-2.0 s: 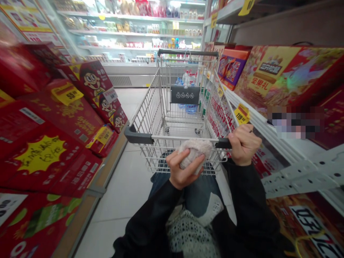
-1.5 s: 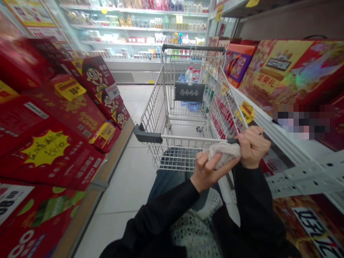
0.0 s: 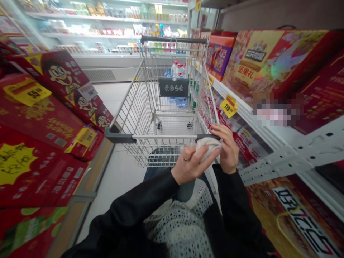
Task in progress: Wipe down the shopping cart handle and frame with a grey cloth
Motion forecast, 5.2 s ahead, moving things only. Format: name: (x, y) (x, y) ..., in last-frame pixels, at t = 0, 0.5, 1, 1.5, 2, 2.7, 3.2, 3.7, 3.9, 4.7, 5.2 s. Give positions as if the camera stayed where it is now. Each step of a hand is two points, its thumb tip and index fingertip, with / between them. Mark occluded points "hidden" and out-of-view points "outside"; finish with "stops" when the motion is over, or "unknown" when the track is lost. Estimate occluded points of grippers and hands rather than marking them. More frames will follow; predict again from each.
grey cloth: (208, 148) (195, 147) (184, 152) (184, 159) (178, 159) (167, 149) (171, 160) (162, 158) (146, 148) (152, 148) (146, 154)
left hand: (203, 159)/(214, 154) (192, 155)/(203, 152) (183, 157)/(193, 156) (181, 162)/(191, 163) (177, 163)/(186, 165) (169, 153)/(174, 153) (168, 164)/(176, 164) (164, 165)/(168, 164) (151, 154)/(150, 151) (156, 154)/(154, 150) (152, 159)/(147, 156)
right hand: (224, 144)/(213, 133) (217, 142)/(212, 134) (213, 141)/(212, 134) stops

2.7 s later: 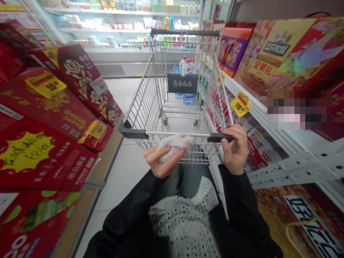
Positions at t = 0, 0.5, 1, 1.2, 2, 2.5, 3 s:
grey cloth: (175, 146) (177, 157) (168, 155) (154, 144) (159, 144) (153, 150) (167, 157)
left hand: (176, 150)/(182, 151) (174, 161)/(182, 162) (170, 162)/(174, 161) (158, 150)/(158, 148) (163, 150)/(162, 147) (159, 155)/(154, 152) (164, 163)/(169, 158)
right hand: (223, 141)/(224, 134) (223, 141)/(223, 134) (222, 141)/(223, 134) (223, 141)/(223, 134) (223, 140)/(223, 132) (223, 139)/(223, 133) (215, 136)/(210, 133)

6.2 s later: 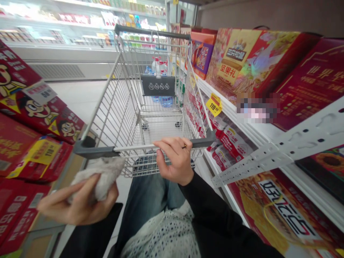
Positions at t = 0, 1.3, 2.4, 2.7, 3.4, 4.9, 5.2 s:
grey cloth: (101, 176) (119, 166) (121, 176) (128, 176) (142, 177) (162, 155) (171, 174)
left hand: (114, 180)/(102, 176) (124, 174)/(112, 169) (128, 180)/(119, 176) unknown
right hand: (159, 153)/(153, 146) (161, 152)/(154, 145) (161, 153)/(153, 145) (160, 153)/(152, 145) (160, 152)/(152, 144) (194, 149)/(191, 141) (201, 148)/(195, 136)

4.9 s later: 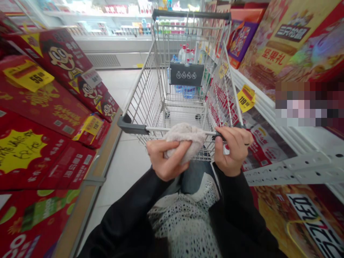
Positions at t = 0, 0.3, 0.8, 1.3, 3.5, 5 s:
grey cloth: (184, 140) (189, 160) (198, 152) (209, 148) hidden (184, 160)
left hand: (185, 155)/(186, 146) (187, 163)/(195, 160) (196, 158)/(206, 154) (206, 158)/(217, 152) unknown
right hand: (218, 140)/(216, 131) (225, 139)/(222, 126) (231, 139)/(227, 130) (236, 141)/(230, 129) (216, 136)/(213, 134) (189, 136)/(187, 129)

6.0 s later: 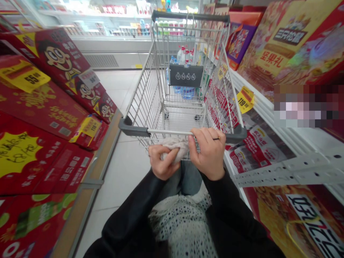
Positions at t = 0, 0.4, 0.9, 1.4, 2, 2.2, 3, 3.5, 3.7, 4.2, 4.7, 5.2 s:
grey cloth: (175, 149) (177, 158) (177, 161) (172, 160) (170, 159) (165, 157) (158, 150) (161, 153) (160, 152) (142, 145) (151, 155) (151, 158)
left hand: (175, 156)/(178, 150) (176, 165)/(180, 157) (176, 165)/(181, 161) (172, 165)/(178, 160) (169, 163)/(173, 159) (164, 162)/(165, 155) (161, 157)/(159, 150) (160, 158)/(160, 150) (161, 157)/(161, 150) (151, 153)/(142, 149) (152, 158)/(146, 156) (153, 160)/(149, 155)
right hand: (191, 138)/(190, 134) (191, 138)/(191, 133) (192, 138)/(191, 133) (192, 137)/(191, 134) (191, 137)/(191, 134) (192, 138)/(191, 134) (192, 137)/(192, 134) (192, 138)/(192, 134) (192, 138)/(192, 134) (192, 138)/(191, 134) (193, 138)/(192, 134) (174, 137)/(174, 132)

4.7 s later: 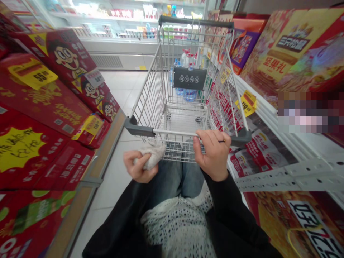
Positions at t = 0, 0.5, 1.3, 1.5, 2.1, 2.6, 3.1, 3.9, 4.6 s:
grey cloth: (152, 155) (152, 158) (136, 149) (147, 157) (130, 146) (142, 152) (143, 149) (159, 145) (171, 147)
left hand: (153, 158)/(148, 155) (153, 160)/(151, 155) (146, 153)/(132, 152) (152, 157)/(145, 155) (130, 149)/(121, 141) (146, 155)/(139, 152) (151, 154)/(136, 148) (167, 150)/(160, 142) (175, 155)/(168, 150)
right hand: (195, 139)/(194, 135) (176, 137)/(176, 132) (175, 139)/(172, 131) (173, 137)/(171, 130) (174, 137)/(172, 131) (174, 138)/(172, 131) (194, 140)/(191, 133) (192, 143)/(189, 130) (191, 144)/(189, 129)

